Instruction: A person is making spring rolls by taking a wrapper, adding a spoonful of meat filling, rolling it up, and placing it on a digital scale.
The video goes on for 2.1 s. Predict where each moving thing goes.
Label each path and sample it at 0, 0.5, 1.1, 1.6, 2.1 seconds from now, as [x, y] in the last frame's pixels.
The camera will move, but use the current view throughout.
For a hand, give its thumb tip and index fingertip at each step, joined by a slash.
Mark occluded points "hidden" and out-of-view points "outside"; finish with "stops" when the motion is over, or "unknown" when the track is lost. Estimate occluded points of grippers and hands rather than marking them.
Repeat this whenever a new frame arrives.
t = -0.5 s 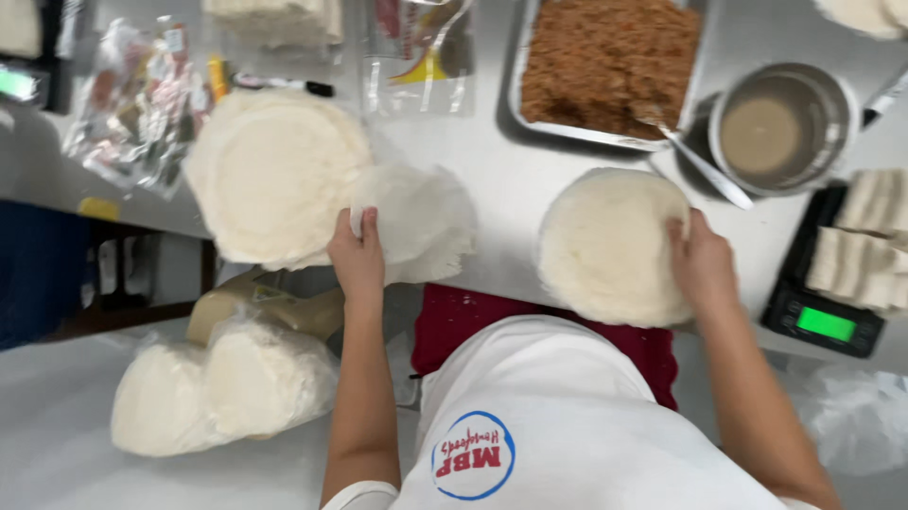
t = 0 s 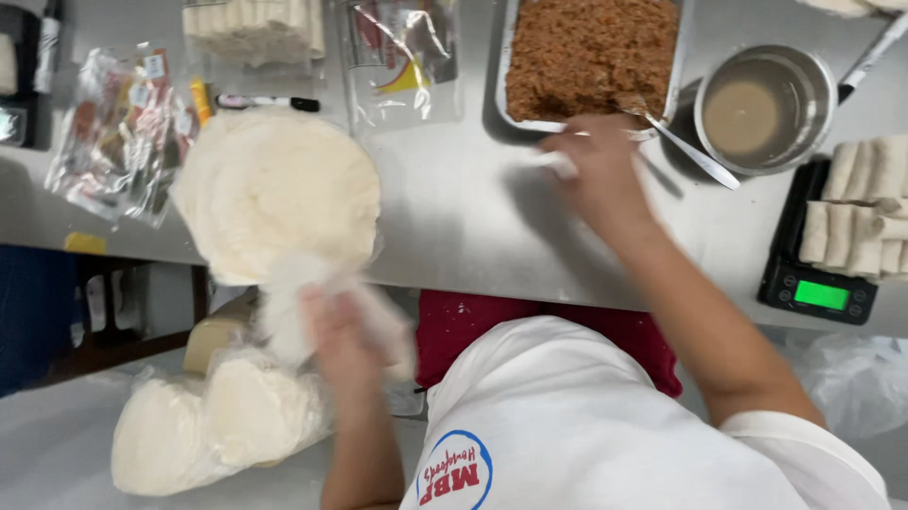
thin translucent spring roll wrapper: [338, 315] [567, 224] [534, 201] [533, 208] [530, 194]
metal spoon: [684, 144] [632, 121] [596, 210] [641, 200] [682, 132]
left hand: [356, 312]/[325, 299] [512, 202]/[501, 191] [521, 264]/[517, 246] [532, 275]/[525, 273] [529, 244]/[527, 229]
right hand: [547, 178]/[543, 160] [648, 131]/[661, 159] [633, 234]/[614, 234] [692, 222]/[655, 202] [538, 250]/[530, 235]

